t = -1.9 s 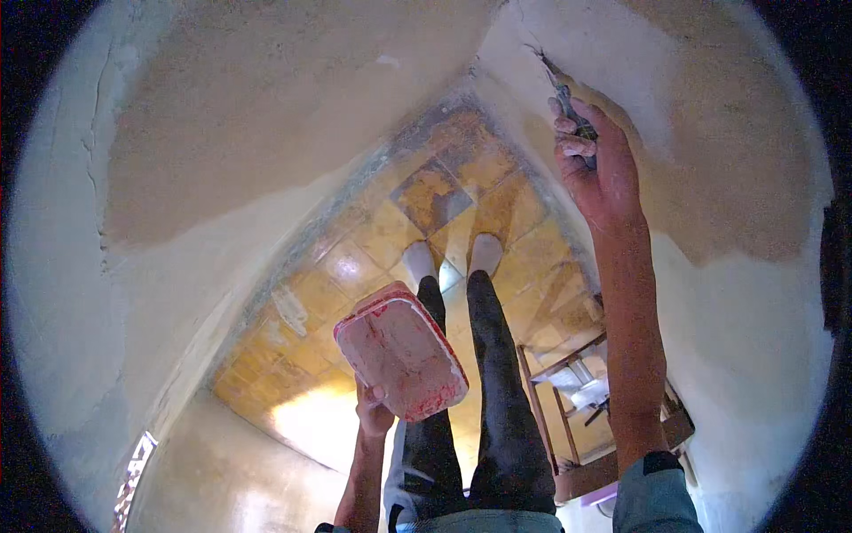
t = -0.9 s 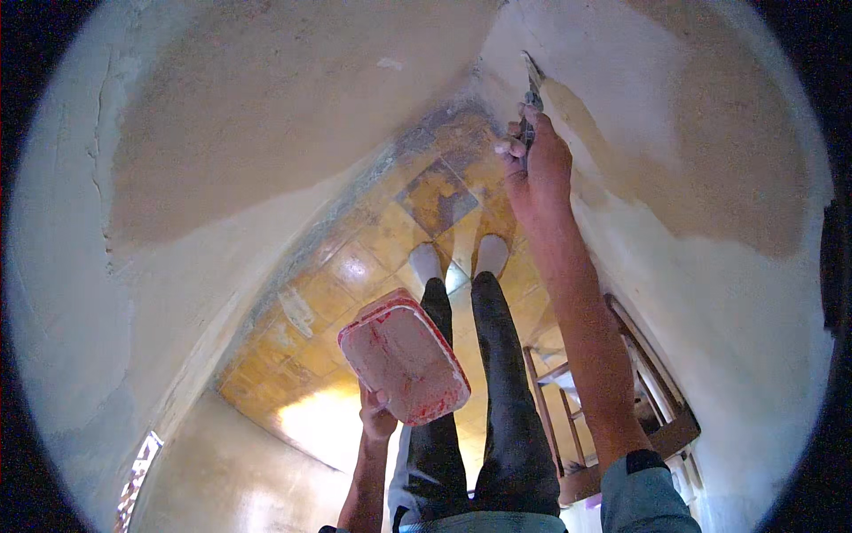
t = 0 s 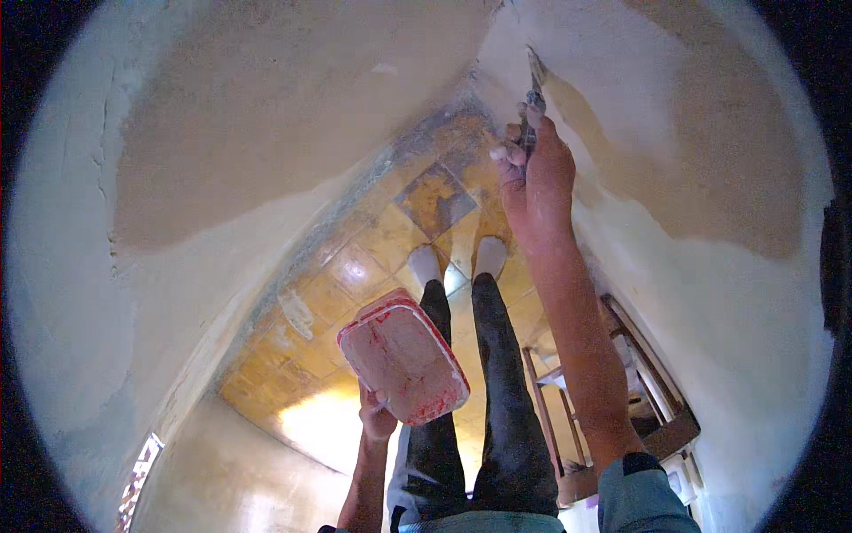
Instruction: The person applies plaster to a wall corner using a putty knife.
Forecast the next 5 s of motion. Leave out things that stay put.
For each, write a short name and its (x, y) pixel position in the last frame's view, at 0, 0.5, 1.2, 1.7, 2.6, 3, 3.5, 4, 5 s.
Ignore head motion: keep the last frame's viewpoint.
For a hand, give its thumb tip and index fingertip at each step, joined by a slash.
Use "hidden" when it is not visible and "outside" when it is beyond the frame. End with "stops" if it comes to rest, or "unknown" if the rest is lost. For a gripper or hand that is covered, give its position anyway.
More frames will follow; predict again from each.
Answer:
putty knife with green and black handle: (534, 103) (533, 136) (573, 150) (573, 139) (589, 168) (571, 158) (586, 182) (582, 168) (557, 174)
right hand: (536, 113)/(523, 114) (530, 156)/(522, 158) (593, 178)/(575, 171) (591, 153)/(581, 156) (592, 208)/(603, 181) (576, 197)/(587, 172) (582, 208)/(597, 191) (578, 197)/(594, 182) (560, 183)/(555, 182)

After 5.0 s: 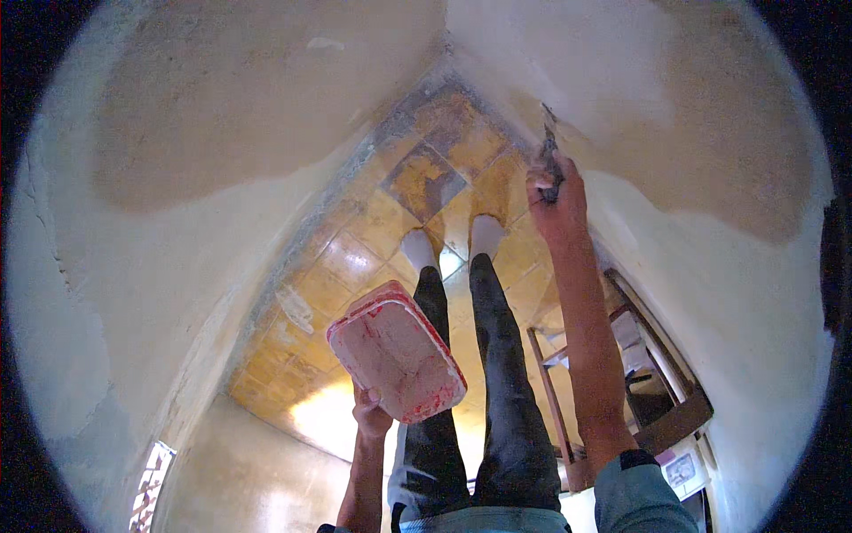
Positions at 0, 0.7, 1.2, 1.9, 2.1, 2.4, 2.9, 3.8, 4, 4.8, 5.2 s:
putty knife with green and black handle: (550, 149) (576, 179) (580, 152) (583, 179) (548, 179) (539, 130) (556, 182) (551, 182) (557, 174) (574, 161) (556, 180)
right hand: (554, 159)/(547, 158) (588, 190)/(576, 183) (590, 165)/(582, 158) (591, 197)/(578, 188) (563, 190)/(549, 182) (548, 141)/(539, 134) (566, 204)/(549, 192) (563, 180)/(553, 184) (567, 176)/(555, 177) (590, 176)/(571, 158) (575, 186)/(554, 168)

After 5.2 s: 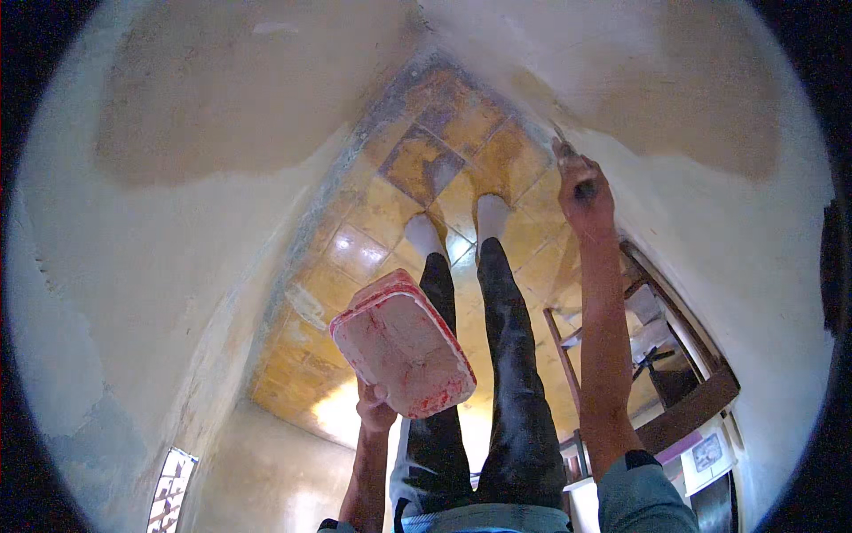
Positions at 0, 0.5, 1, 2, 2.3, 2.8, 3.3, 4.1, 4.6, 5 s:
putty knife with green and black handle: (567, 152) (584, 138) (567, 115) (562, 148) (555, 130) (545, 137) (544, 163) (556, 95) (570, 80) (595, 110)
left hand: (376, 388)/(368, 348) (368, 387)/(368, 348) (359, 387)/(366, 353) (361, 393)/(357, 350) stops
right hand: (588, 156)/(563, 139) (597, 153)/(575, 132) (575, 125)/(562, 111) (577, 162)/(553, 140) (570, 139)/(545, 121) (555, 150)/(533, 135) (560, 178)/(529, 163) (570, 110)/(561, 116) (583, 89)/(580, 93) (608, 132)/(603, 129)

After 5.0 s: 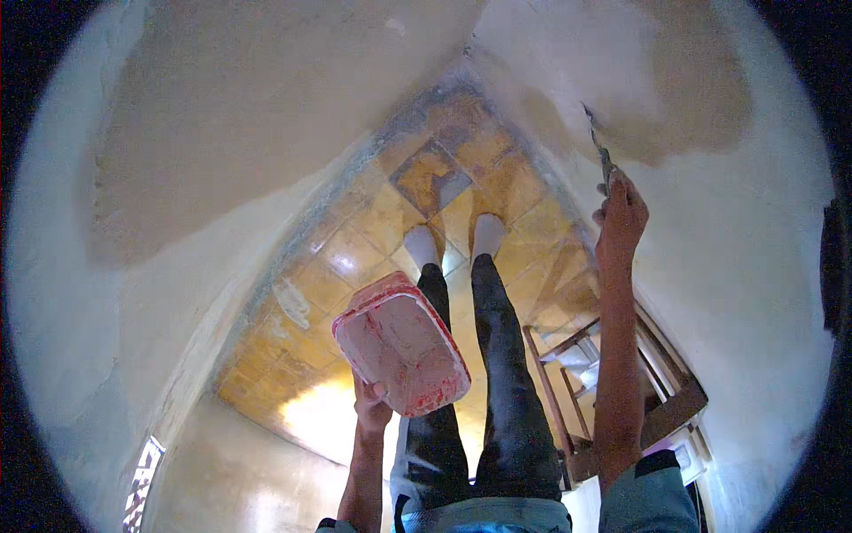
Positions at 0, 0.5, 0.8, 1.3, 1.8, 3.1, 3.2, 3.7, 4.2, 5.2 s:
putty knife with green and black handle: (603, 155) (578, 140) (577, 165) (594, 167) (589, 149) (556, 160) (546, 136) (573, 170) (522, 154) (551, 210)
right hand: (612, 175)/(607, 172) (583, 156)/(583, 149) (581, 185)/(585, 176) (599, 188)/(599, 180) (594, 170)/(593, 161) (564, 184)/(564, 176) (554, 158)/(554, 151) (562, 198)/(570, 189) (521, 149)/(523, 152) (537, 238)/(534, 238)

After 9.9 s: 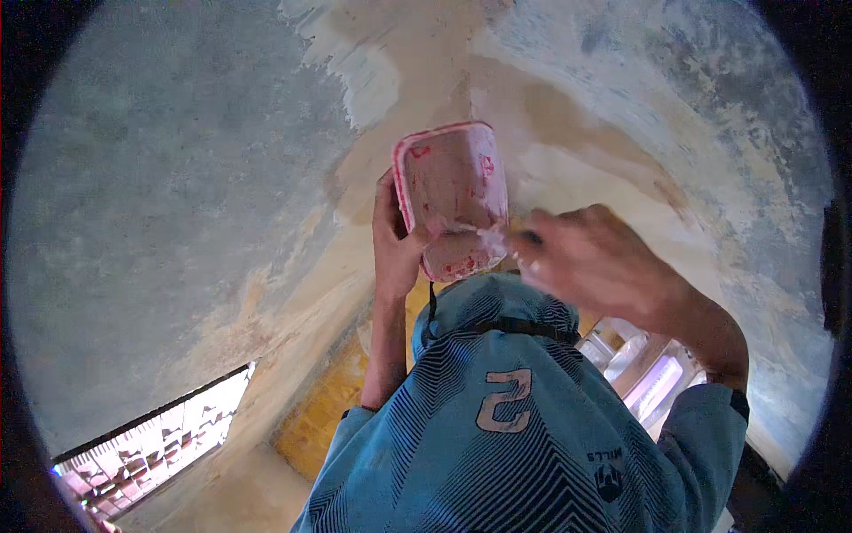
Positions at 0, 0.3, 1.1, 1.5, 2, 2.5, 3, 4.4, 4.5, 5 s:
red plastic plaster tub: (451, 199) (441, 192) (441, 182) (428, 180) (416, 187) (431, 190) (401, 208) (480, 308) stops
putty knife with green and black handle: (493, 236) (510, 211) (476, 222) (463, 232) (491, 220) (493, 218) (493, 243) (540, 222) (541, 220) (543, 212)
left hand: (446, 223)/(408, 169) (445, 222)/(395, 169) (467, 215)/(388, 179) (445, 212)/(380, 178) (419, 227)/(370, 192) (434, 227)/(390, 186) (388, 229)/(379, 209) (475, 310)/(462, 314) (475, 309)/(462, 314) (476, 303)/(463, 309)
right hand: (537, 261)/(526, 237) (545, 240)/(541, 211) (503, 263)/(497, 226) (498, 267)/(487, 229) (518, 245)/(514, 211) (521, 242)/(514, 211) (526, 263)/(522, 246) (542, 227)/(541, 230) (543, 225)/(542, 228) (547, 215)/(545, 218)

